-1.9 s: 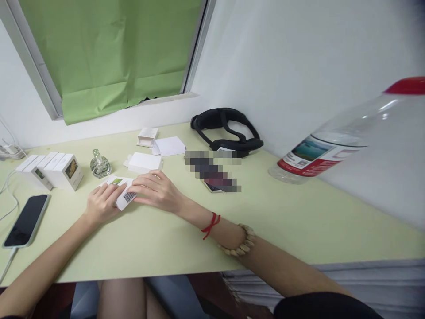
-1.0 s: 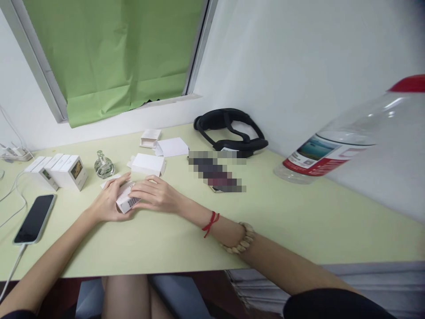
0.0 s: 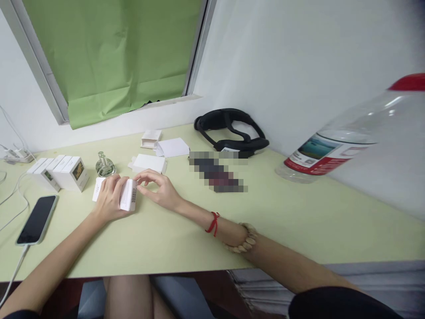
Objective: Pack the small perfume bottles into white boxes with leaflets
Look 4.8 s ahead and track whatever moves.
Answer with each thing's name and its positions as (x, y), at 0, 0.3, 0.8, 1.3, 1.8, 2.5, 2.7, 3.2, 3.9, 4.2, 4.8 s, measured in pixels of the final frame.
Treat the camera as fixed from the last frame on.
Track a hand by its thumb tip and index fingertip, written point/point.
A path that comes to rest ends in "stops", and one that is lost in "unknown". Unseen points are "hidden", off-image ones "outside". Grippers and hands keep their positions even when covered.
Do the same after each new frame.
white perfume box with green flower picture: (118, 192) (121, 193) (126, 194) (128, 180) (126, 175) (125, 177) (128, 173) (128, 171) (127, 171) (129, 171) (123, 165)
left hand: (131, 203)/(129, 179) (134, 204)/(128, 178) (132, 205)/(143, 199) (119, 181)/(116, 167) (120, 176)/(114, 168) (114, 174)/(119, 173) (117, 176)/(120, 169) (126, 182)/(123, 175) (126, 185)/(123, 169) (125, 183)/(123, 168) (124, 180)/(120, 170)
right hand: (138, 187)/(134, 182) (136, 186)/(141, 186) (140, 185)/(130, 182) (139, 184)/(130, 169) (136, 187)/(131, 168) (137, 198)/(128, 180) (138, 184)/(131, 172) (146, 180)/(134, 167) (141, 185)/(132, 167) (140, 184)/(132, 167) (141, 173)/(136, 159)

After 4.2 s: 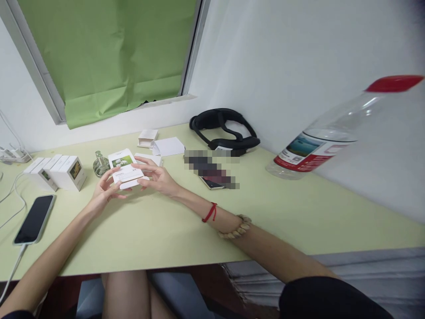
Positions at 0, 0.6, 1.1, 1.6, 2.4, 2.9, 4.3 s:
white perfume box with green flower picture: (126, 170) (120, 164) (119, 163) (120, 163) (130, 169) (118, 170) (120, 166)
plain white cardboard box liner: (150, 159) (150, 159) (150, 159) (150, 159) (150, 159) (143, 164) (127, 189)
left hand: (122, 182)/(120, 168) (121, 179)/(117, 170) (126, 182)/(118, 177) (127, 185)/(119, 180) (128, 190)/(117, 179) (123, 185)/(107, 167) (131, 203)/(125, 186)
right hand: (136, 183)/(129, 166) (137, 172)/(133, 158) (136, 173)/(133, 155) (136, 174)/(133, 155) (133, 184)/(131, 168) (145, 179)/(143, 158) (138, 206)/(126, 176)

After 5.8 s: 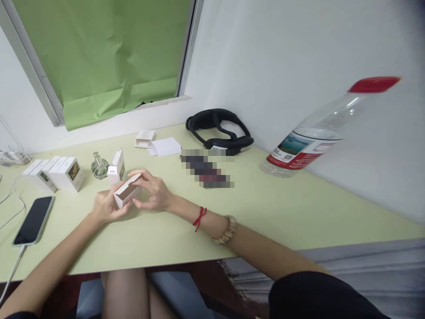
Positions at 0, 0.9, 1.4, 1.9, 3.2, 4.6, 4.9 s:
white perfume box with green flower picture: (117, 168) (117, 174) (117, 173) (121, 174) (122, 178) (126, 183) (127, 183)
plain white cardboard box liner: (128, 190) (141, 179) (140, 180) (135, 186) (144, 181) (153, 162) (154, 161)
left hand: (127, 202)/(126, 183) (116, 186)/(107, 169) (127, 190)/(113, 168) (128, 193)/(120, 172) (120, 182)/(115, 177) (128, 196)/(129, 189) (130, 196)/(131, 191)
right hand: (132, 199)/(126, 187) (138, 183)/(143, 159) (138, 180)/(139, 168) (130, 192)/(133, 172) (138, 171)/(138, 163) (150, 166)/(151, 148) (141, 178)/(157, 145)

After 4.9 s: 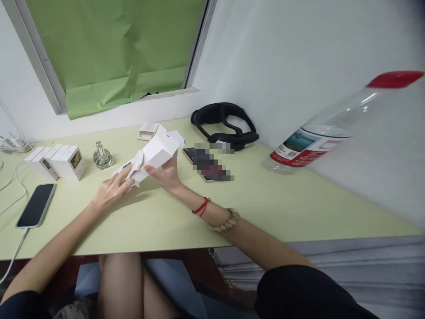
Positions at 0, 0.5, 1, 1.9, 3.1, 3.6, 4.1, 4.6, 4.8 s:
white perfume box with green flower picture: (129, 172) (131, 172) (129, 170) (144, 161) (140, 161) (139, 161) (134, 158) stops
plain white cardboard box liner: (157, 152) (148, 157) (132, 170) hidden hidden hidden hidden hidden hidden
small glass perfume bottle: (102, 158) (102, 158) (102, 158) (102, 158) (111, 161) (111, 161) (112, 158) stops
left hand: (131, 185)/(132, 181) (134, 185)/(132, 175) (128, 181)/(124, 165) (116, 175)/(109, 161) (100, 168)/(104, 164) (102, 169)/(103, 162) (103, 170)/(100, 161) (97, 166)/(95, 163) (97, 166)/(87, 155)
right hand: (143, 167)/(160, 135) (137, 176)/(143, 153) (132, 175)/(133, 160) (139, 158)/(131, 166) (146, 151)/(147, 157) (143, 154)/(147, 154) (139, 158)/(143, 153) (136, 161)/(142, 154) (136, 161)/(142, 154)

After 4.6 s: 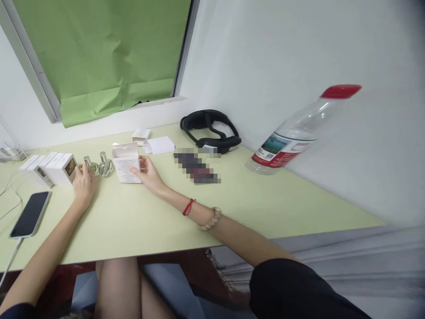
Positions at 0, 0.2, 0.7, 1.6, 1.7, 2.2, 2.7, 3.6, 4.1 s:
white perfume box with green flower picture: (127, 164) (127, 164) (128, 165) (133, 162) (131, 162) (128, 163) (117, 172) (119, 179) (120, 178)
small glass perfume bottle: (91, 168) (90, 168) (94, 177) (116, 183) (115, 181) (121, 182) (111, 177) (118, 182) hidden
left hand: (93, 173)/(90, 170) (93, 173)/(82, 162) (92, 178)/(91, 177) (116, 186)/(111, 178) (115, 184)/(110, 177) (116, 186)/(117, 178) (105, 178)/(103, 171) (120, 187)/(118, 177) (120, 185)/(118, 172)
right hand: (129, 167)/(136, 160) (129, 167)/(135, 161) (130, 167)/(136, 161) (134, 164)/(139, 157) (134, 165)/(139, 158) (132, 168)/(135, 159) (123, 181)/(120, 171) (126, 186)/(122, 172) (125, 180)/(118, 181)

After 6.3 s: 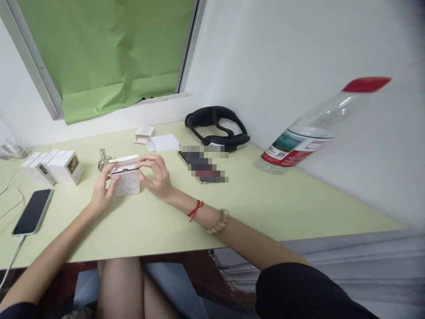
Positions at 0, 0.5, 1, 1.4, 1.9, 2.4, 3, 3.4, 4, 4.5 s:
left hand: (117, 178)/(117, 163) (117, 179)/(124, 170) (117, 180)/(123, 173) (117, 181)/(122, 176) (119, 179)/(120, 172) (117, 181)/(124, 174) (128, 184)/(125, 177) (127, 183)/(124, 177) (121, 181)/(123, 176) (122, 182)/(124, 177)
right hand: (138, 170)/(135, 168) (137, 173)/(136, 164) (136, 169)/(130, 168) (136, 168)/(131, 167) (135, 169)/(130, 168) (135, 169)/(129, 168) (135, 178)/(125, 175) stops

